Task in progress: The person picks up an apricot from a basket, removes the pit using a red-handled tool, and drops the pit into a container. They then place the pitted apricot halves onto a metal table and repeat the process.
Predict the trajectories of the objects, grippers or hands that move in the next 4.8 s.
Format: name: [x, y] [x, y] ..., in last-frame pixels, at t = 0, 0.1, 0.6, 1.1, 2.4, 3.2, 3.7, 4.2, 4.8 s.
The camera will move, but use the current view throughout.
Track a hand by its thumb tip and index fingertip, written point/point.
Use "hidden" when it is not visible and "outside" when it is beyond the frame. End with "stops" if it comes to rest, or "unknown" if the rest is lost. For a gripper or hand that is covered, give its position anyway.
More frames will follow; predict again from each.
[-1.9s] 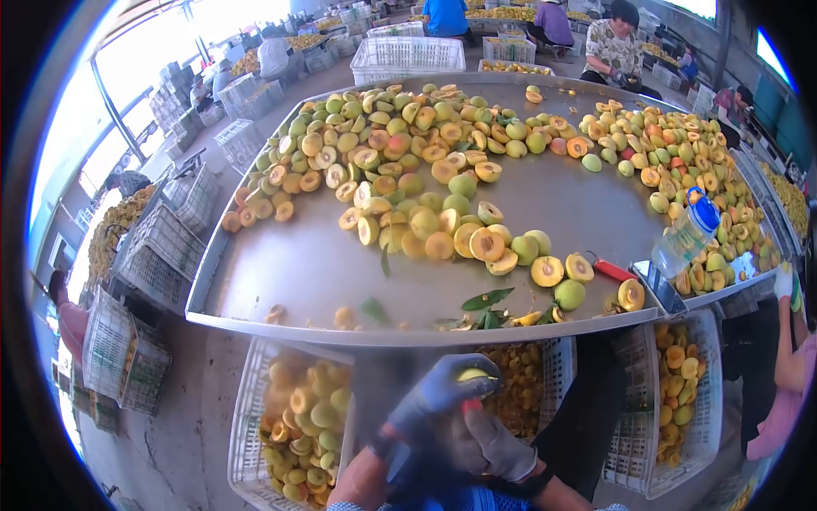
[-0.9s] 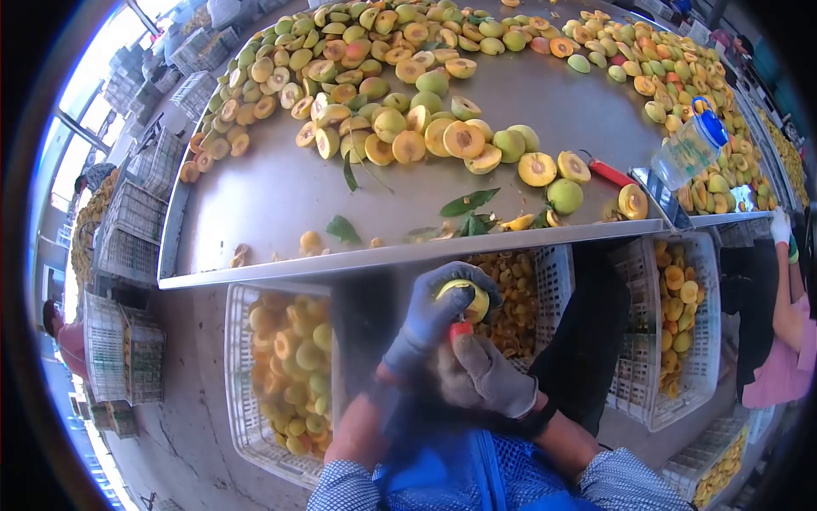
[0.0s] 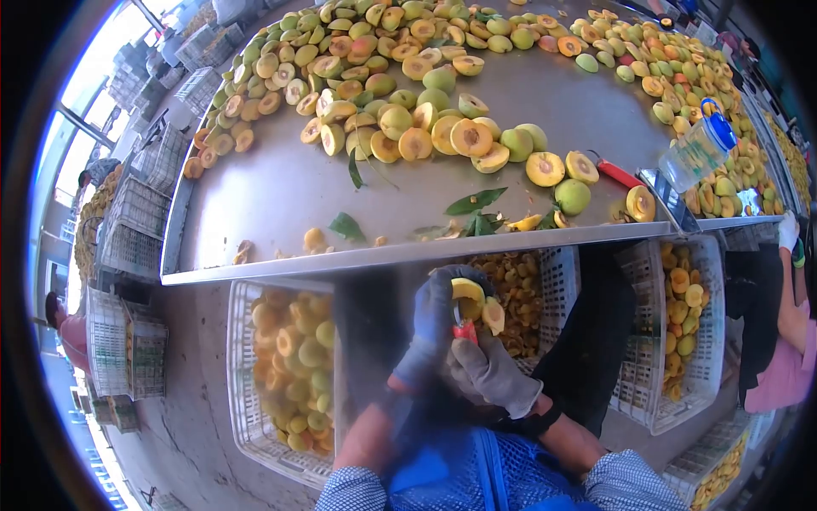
red-handled pitting tool: [463, 331] [476, 329] [482, 319] [485, 324] [451, 296] [454, 318] [451, 324] [461, 331] [475, 319]
apricot half: [467, 298] [446, 301] hidden hidden hidden hidden hidden hidden hidden
apricot half: hidden hidden hidden hidden [437, 266] [450, 288] [452, 293] [469, 299] hidden
left hand: [440, 271]/[475, 276] [416, 277]/[452, 278] [314, 212]/[300, 204] [363, 139]/[359, 123] [406, 258]/[428, 240] [443, 272]/[459, 267] [467, 284]/[470, 278] [450, 270]/[480, 282] [349, 242]/[332, 219]
right hand: [455, 345]/[454, 365] [466, 346]/[465, 364] [472, 340]/[478, 349] [477, 339]/[481, 351] [444, 310]/[450, 300] [441, 334]/[438, 350] [453, 329]/[446, 365] [468, 337]/[461, 366] [472, 333]/[469, 353]

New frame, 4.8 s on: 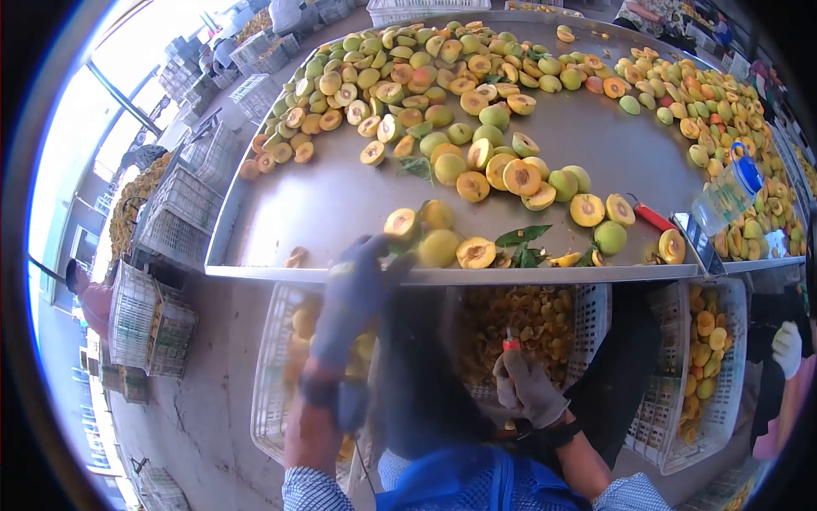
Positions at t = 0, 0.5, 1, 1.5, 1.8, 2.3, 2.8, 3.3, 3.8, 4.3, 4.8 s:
red-handled pitting tool: [511, 345] [510, 335] [521, 318] [501, 339] [500, 342] [496, 349] [498, 346] [497, 353] [493, 358] [489, 373] [494, 382]
apricot half: [401, 225] [405, 248] [495, 322] [481, 321] [482, 325] [494, 325] [501, 320] [504, 330] [499, 329] [503, 346] [509, 355]
left hand: [406, 261]/[392, 238] [424, 265]/[408, 222] [515, 351]/[501, 288] [460, 304]/[481, 292] [467, 302]/[489, 298] [483, 303]/[505, 308] [493, 303]/[508, 307] [512, 325]/[515, 323] [520, 321]/[523, 323] [502, 329]/[520, 339] [502, 327]/[523, 343]
right hand: [507, 357]/[502, 376] [505, 342]/[494, 360] [519, 325]/[501, 352] [493, 350]/[492, 351] [490, 354]/[490, 347] [484, 358]/[480, 355] [482, 356]/[474, 366] [500, 356]/[492, 390] [496, 362]/[481, 390] [492, 376]/[482, 406] [501, 384]/[493, 419]

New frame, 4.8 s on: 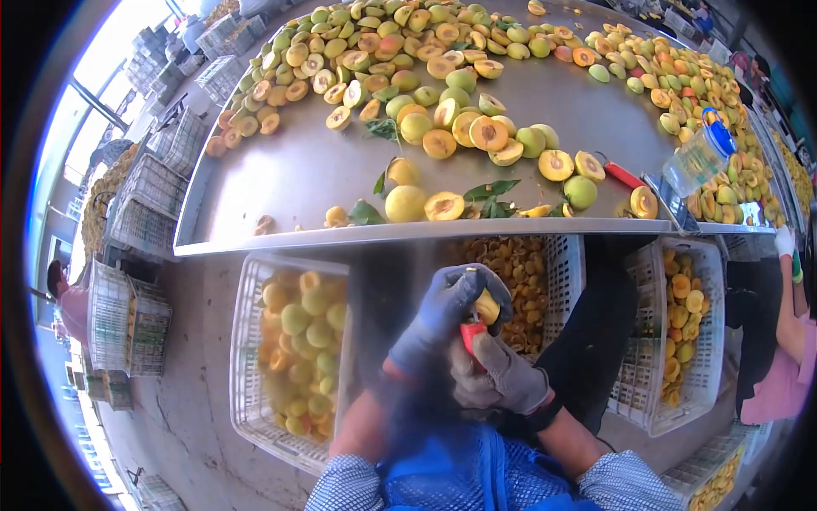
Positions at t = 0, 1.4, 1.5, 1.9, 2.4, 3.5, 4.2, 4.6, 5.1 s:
red-handled pitting tool: [471, 333] [488, 298] [480, 291] [467, 279] [466, 294] [466, 306] stops
apricot half: [406, 204] [382, 197] [391, 220] [453, 260] [454, 271] [466, 283] [467, 287] [473, 279] [473, 284]
left hand: [475, 271]/[498, 292] [390, 198]/[387, 178] [398, 212]/[389, 189] [427, 239]/[453, 230] [448, 261]/[450, 240] [475, 268]/[478, 268] [479, 267]/[479, 274] [468, 258]/[482, 259] [486, 274]/[487, 270]
right hand: [478, 334]/[473, 374] [481, 308]/[477, 325] [470, 304]/[468, 313] [454, 298]/[462, 286] [457, 304]/[456, 299] [458, 315]/[447, 328] [457, 321]/[451, 344] [468, 307]/[464, 340] [476, 304]/[462, 333]

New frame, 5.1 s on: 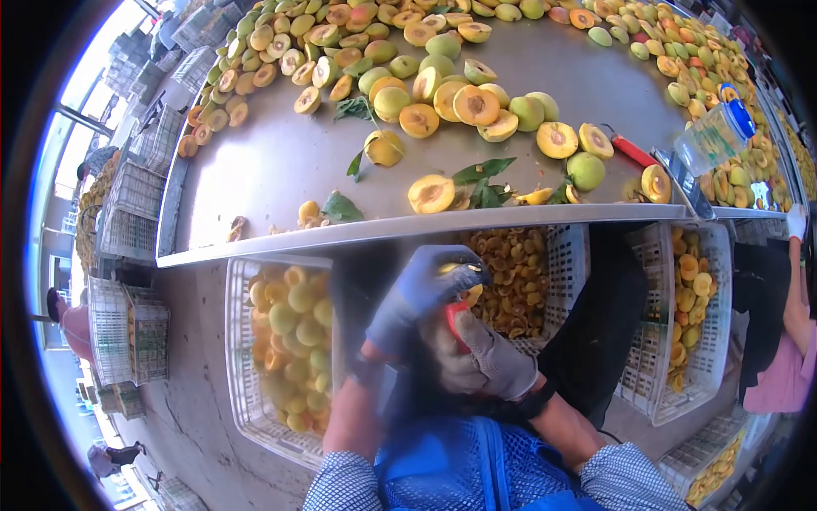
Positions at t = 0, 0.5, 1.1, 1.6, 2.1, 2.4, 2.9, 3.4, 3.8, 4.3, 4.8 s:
red-handled pitting tool: [456, 313] [456, 317] [464, 326] [508, 296] [500, 296] [494, 255] [475, 298] [469, 309] [466, 319] [477, 340] [479, 298]
apricot half: [465, 282] [467, 288] [475, 295] [315, 298] hidden hidden hidden hidden hidden hidden hidden
apricot half: [431, 193] [431, 193] [431, 193] [431, 193] [439, 193] [443, 213] [462, 265] [469, 277] [476, 287] [468, 296] hidden
left hand: [478, 274]/[479, 267] [472, 263]/[475, 280] [439, 252]/[490, 282] [322, 289]/[321, 282] [444, 196]/[427, 173] [443, 222]/[430, 185] [427, 241]/[462, 239] [454, 245]/[480, 257] [478, 264]/[490, 279] [440, 251]/[496, 294] [336, 207]/[325, 189]
right hand: [467, 312]/[451, 344] [465, 317]/[457, 352] [469, 329]/[461, 359] [504, 304]/[491, 329] [492, 310]/[481, 328] [482, 270]/[473, 275] [455, 318]/[462, 300] [449, 327]/[449, 317] [463, 329]/[454, 361] [484, 322]/[474, 343] [482, 310]/[473, 332]

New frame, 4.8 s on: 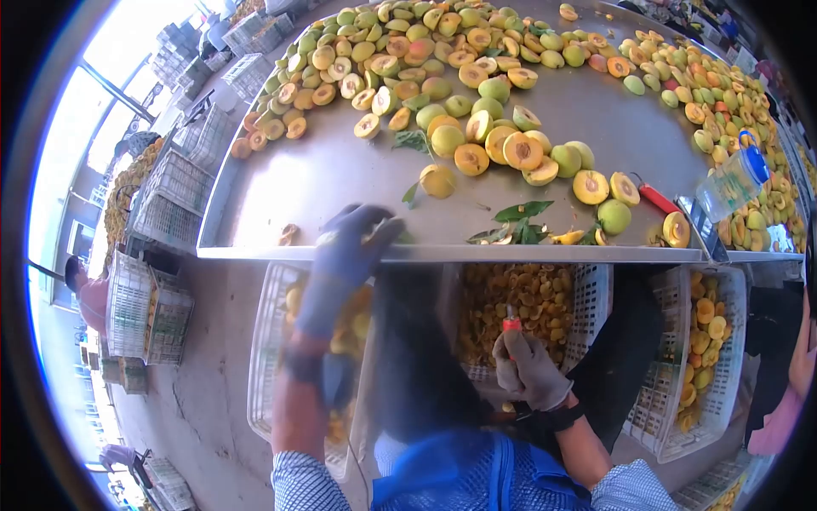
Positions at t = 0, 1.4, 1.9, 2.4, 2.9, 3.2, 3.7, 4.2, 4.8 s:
red-handled pitting tool: [511, 324] [505, 325] [509, 338] [538, 330] [536, 326] [536, 329] [554, 324] [562, 321] [527, 329]
apricot half: [438, 180] [503, 296] [511, 299] hidden hidden hidden hidden hidden hidden
apricot half: [522, 151] [522, 151] [522, 151] [522, 151] [522, 151] [522, 151] [522, 151] [526, 182] [513, 297]
sprig of green leaves: [411, 141] [411, 141] [411, 141] [411, 141] [431, 155] [536, 312] hidden hidden hidden
left hand: [395, 229]/[386, 211] [491, 274]/[511, 274] [499, 274]/[527, 292] [393, 278]/[390, 264] [433, 198]/[430, 194] [483, 379]/[481, 374] [543, 264]/[544, 228] [529, 190]/[517, 155] [498, 272]/[505, 268]
right hand: [513, 335]/[502, 355] [489, 334]/[489, 329] [521, 336]/[501, 371] [535, 337]/[522, 358] [529, 334]/[522, 353] [535, 333]/[525, 353] [549, 327]/[538, 345] [551, 325]/[542, 336] [514, 338]/[520, 324]

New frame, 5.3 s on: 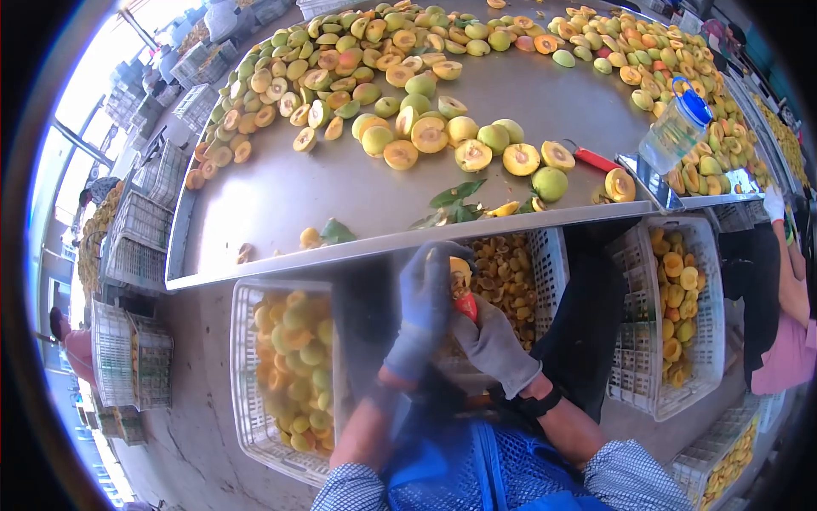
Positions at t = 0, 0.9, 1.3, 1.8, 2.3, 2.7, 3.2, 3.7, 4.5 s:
red-handled pitting tool: [466, 305] [454, 319] [463, 318] [465, 328] [491, 300] [509, 300] [473, 281] [467, 299] [457, 317]
apricot half: [472, 156] [472, 156] [472, 156] [472, 156] [472, 156] [476, 158] [456, 255] [464, 270] [464, 290]
left hand: [439, 248]/[463, 254] [472, 278]/[477, 286] [466, 264]/[484, 281] [433, 251]/[477, 274] [333, 249]/[327, 239] [483, 164]/[464, 141] [426, 234]/[454, 234] [456, 242]/[469, 259] [474, 268]/[473, 290]
right hand: [452, 314]/[452, 305] [456, 323]/[446, 357] [473, 323]/[454, 353] [459, 336]/[458, 358] [487, 311]/[482, 336] [499, 312]/[495, 328] [465, 299]/[467, 288] [447, 317]/[447, 307] [454, 327]/[440, 340]

